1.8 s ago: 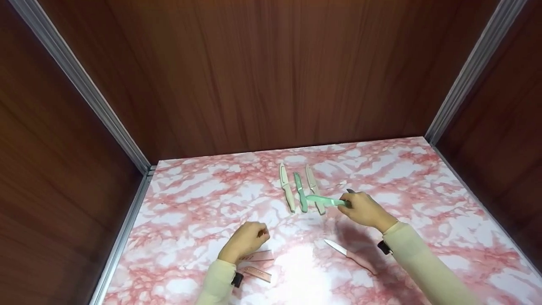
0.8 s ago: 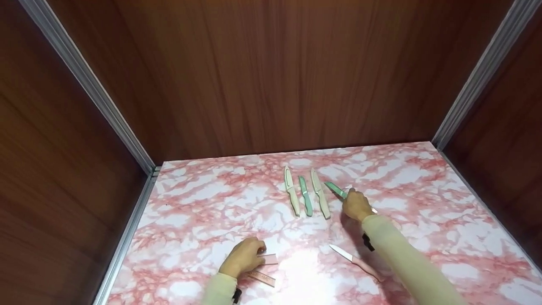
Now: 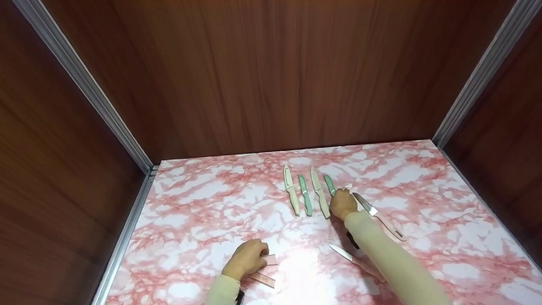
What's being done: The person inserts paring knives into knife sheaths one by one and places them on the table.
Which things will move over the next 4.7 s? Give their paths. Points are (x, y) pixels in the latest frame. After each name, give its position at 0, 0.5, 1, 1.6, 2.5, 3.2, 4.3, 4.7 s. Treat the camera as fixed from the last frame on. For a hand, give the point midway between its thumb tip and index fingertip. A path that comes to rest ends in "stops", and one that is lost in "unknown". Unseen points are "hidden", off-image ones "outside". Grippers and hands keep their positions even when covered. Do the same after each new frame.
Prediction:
large pink-handled knife: (377, 216) (377, 216) (377, 216) (378, 216) (379, 217) (375, 208) (344, 228) (342, 228)
wide slotted pink sheath: (268, 260) (267, 260) (263, 251) (263, 239) (267, 225) (278, 225) (293, 229) (293, 229)
left hand: (271, 256) (271, 255) (272, 249) (268, 236) (270, 226) (279, 226) (291, 229) (291, 229)
right hand: (340, 195) (338, 195) (351, 193) (383, 210) (391, 222) (383, 209) (354, 225) (352, 225)

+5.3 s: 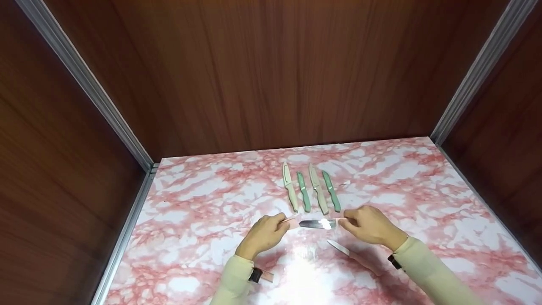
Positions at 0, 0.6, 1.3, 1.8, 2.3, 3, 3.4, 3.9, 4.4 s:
large pink-handled knife: (339, 224) (338, 227) (336, 228) (334, 229) (332, 230) (327, 230) stops
wide slotted pink sheath: (290, 223) (291, 227) (293, 229) (295, 230) (296, 231) (301, 232) stops
left hand: (289, 224) (293, 228) (295, 230) (299, 231) (300, 231) (305, 232) stops
right hand: (350, 221) (348, 224) (346, 226) (344, 226) (342, 226) (335, 228) stops

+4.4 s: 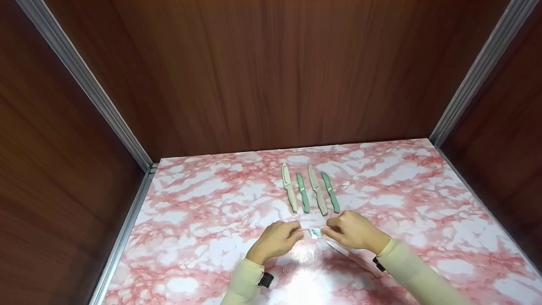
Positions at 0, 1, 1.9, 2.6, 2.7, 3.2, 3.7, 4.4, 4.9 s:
large pink-handled knife: (324, 231) (321, 232) (319, 231) (318, 231) (318, 231) (318, 230) (317, 230) (317, 228) (326, 218)
wide slotted pink sheath: (302, 233) (303, 233) (304, 232) (305, 232) (304, 232) (305, 232) (305, 231) (307, 229) (304, 220)
left hand: (306, 233) (307, 232) (308, 232) (308, 232) (308, 232) (308, 232) (308, 232) (309, 230) (290, 223)
right hand: (334, 230) (331, 229) (329, 230) (327, 229) (327, 229) (327, 229) (327, 228) (328, 227) (335, 216)

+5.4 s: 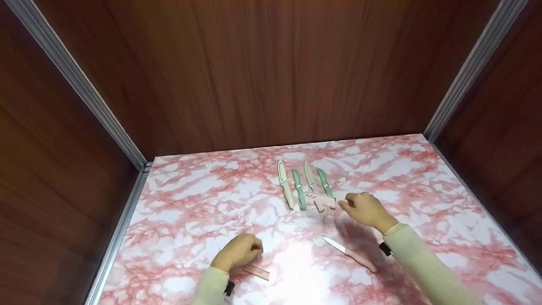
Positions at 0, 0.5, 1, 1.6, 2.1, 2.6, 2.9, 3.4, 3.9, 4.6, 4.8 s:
large pink-handled knife: (339, 202) (351, 192) (354, 188) (345, 188) stops
wide slotted pink sheath: (320, 199) (335, 185) (341, 179) (337, 175) stops
small pink paring knife: (348, 252) (348, 252) (348, 252) (348, 252) (348, 252) (348, 252) (348, 252) (348, 252) (348, 253) (342, 238) (339, 233)
narrow pink sheath: (257, 271) (257, 271) (260, 273) (261, 273) (260, 271) (261, 258) (261, 247) (260, 236) (260, 231) (266, 227) (272, 224)
left hand: (267, 249) (265, 267) (266, 270) (266, 270) (265, 269) (270, 258) (268, 248) (265, 236) (265, 233) (272, 227) (277, 225)
right hand: (349, 203) (358, 193) (361, 188) (352, 187) (352, 188) (351, 191) (353, 207) (353, 246) (359, 255) (349, 239) (346, 232)

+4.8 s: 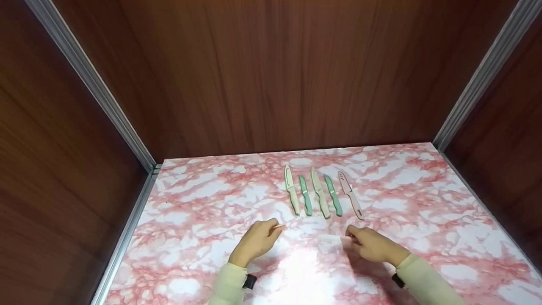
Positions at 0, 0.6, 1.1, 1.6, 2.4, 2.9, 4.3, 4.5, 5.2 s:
small pink paring knife: (346, 240) (333, 230) (330, 228) (330, 229) stops
narrow pink sheath: (278, 228) (289, 228) (294, 228) (295, 230) (297, 231) (299, 231) (304, 233) stops
left hand: (283, 230) (293, 230) (297, 230) (299, 232) (303, 232) (305, 232) (310, 234) stops
right hand: (352, 239) (337, 229) (333, 226) (334, 228) (334, 230) stops

